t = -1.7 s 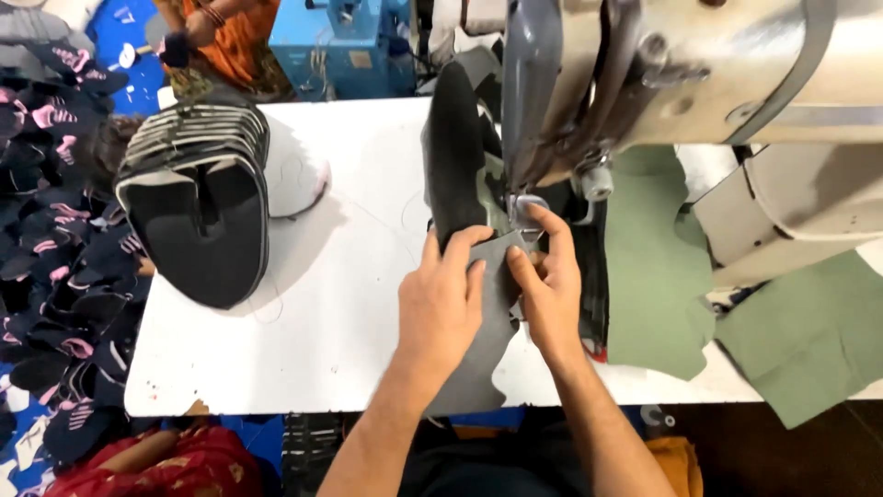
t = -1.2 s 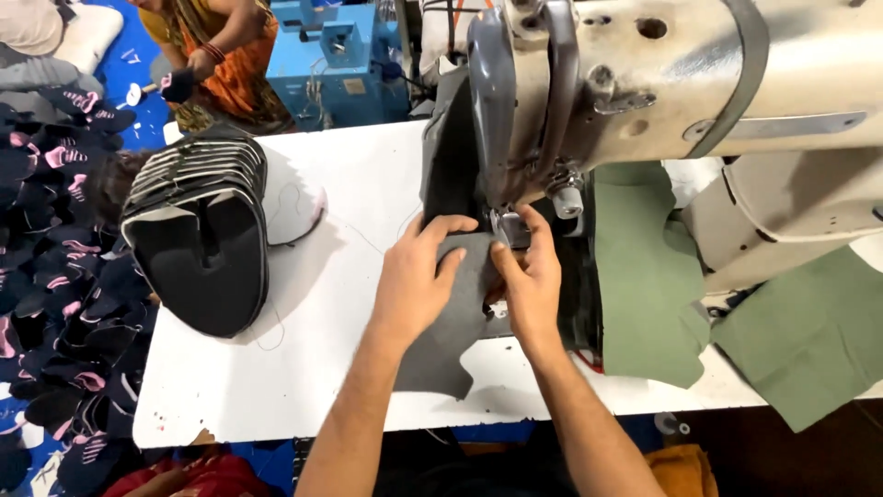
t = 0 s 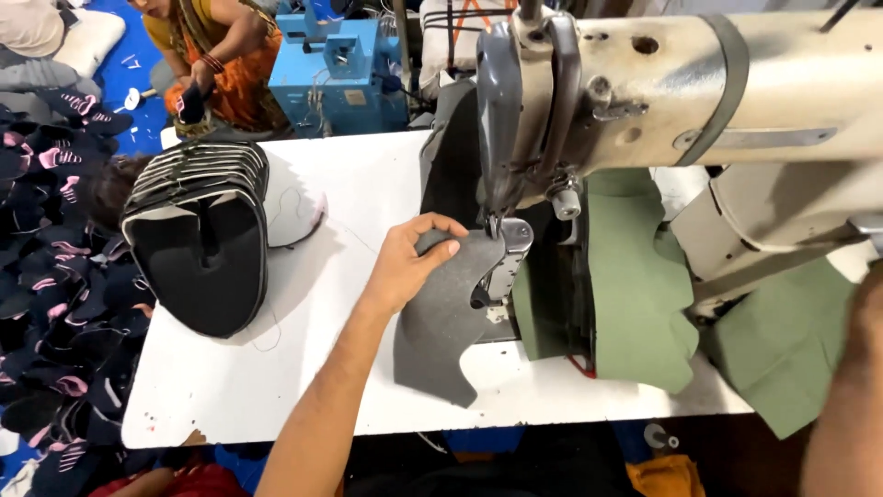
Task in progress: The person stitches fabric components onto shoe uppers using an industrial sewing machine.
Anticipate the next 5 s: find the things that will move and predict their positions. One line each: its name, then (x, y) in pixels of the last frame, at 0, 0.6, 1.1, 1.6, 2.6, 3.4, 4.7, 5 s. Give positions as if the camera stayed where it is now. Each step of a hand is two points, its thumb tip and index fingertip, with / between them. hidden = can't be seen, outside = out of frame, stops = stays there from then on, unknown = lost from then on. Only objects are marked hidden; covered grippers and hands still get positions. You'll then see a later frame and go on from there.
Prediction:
grey fabric piece with black shoe upper: (444, 306) (441, 305) (462, 306) (496, 323) (479, 321) (490, 299) (487, 262) (487, 256)
left hand: (459, 248)/(463, 237) (453, 251)/(456, 237) (467, 263)/(451, 249) (471, 287)/(461, 259) (459, 282)/(456, 254) (473, 237)/(456, 208) (508, 305)/(511, 287) (506, 306)/(521, 290)

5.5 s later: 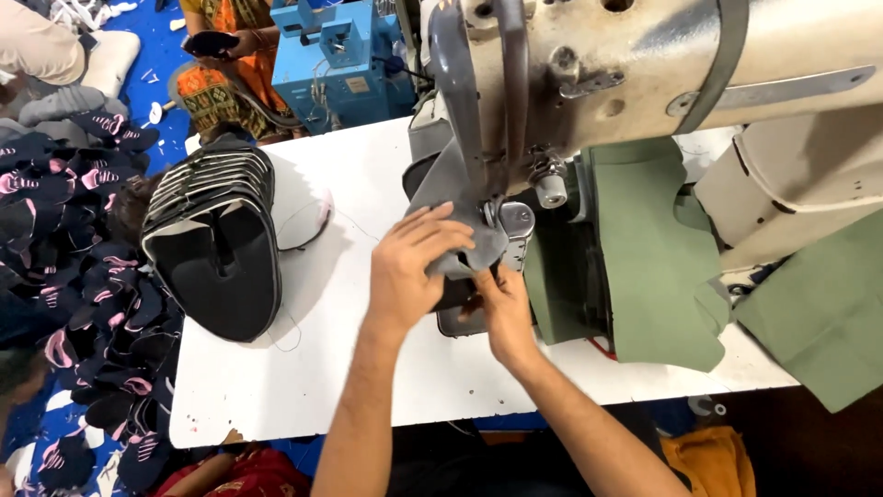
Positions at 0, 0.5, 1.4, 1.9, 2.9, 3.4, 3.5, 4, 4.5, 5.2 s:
grey fabric piece with black shoe upper: (455, 221) (440, 210) (425, 223) (433, 239) (440, 293) (451, 280) (452, 274) (451, 252) (443, 220) (442, 222)
left hand: (432, 256)/(460, 239) (416, 240)/(447, 225) (446, 271)/(459, 247) (447, 289)/(448, 260) (435, 344)/(446, 322) (489, 325)/(492, 300) (495, 320)/(496, 295) (472, 292)/(477, 269) (469, 262)/(466, 245) (465, 256)/(465, 247)
right hand: (479, 265)/(463, 278) (467, 243)/(450, 262) (457, 281)/(467, 290) (459, 281)/(457, 264) (493, 330)/(513, 303) (512, 308)/(520, 286) (513, 299)/(520, 278) (488, 292)/(500, 271) (481, 296)/(481, 281) (470, 271)/(463, 271)

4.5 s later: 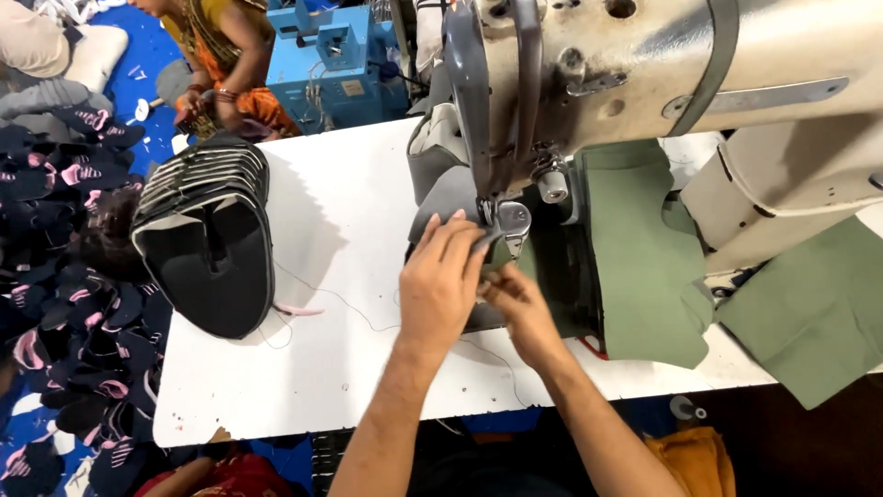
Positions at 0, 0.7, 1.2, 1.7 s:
grey fabric piece with black shoe upper: (453, 214) (452, 215) (443, 213) (447, 241)
right hand: (486, 290)/(486, 275) (477, 265)/(469, 266) (473, 259)/(463, 265) (515, 267)/(517, 248)

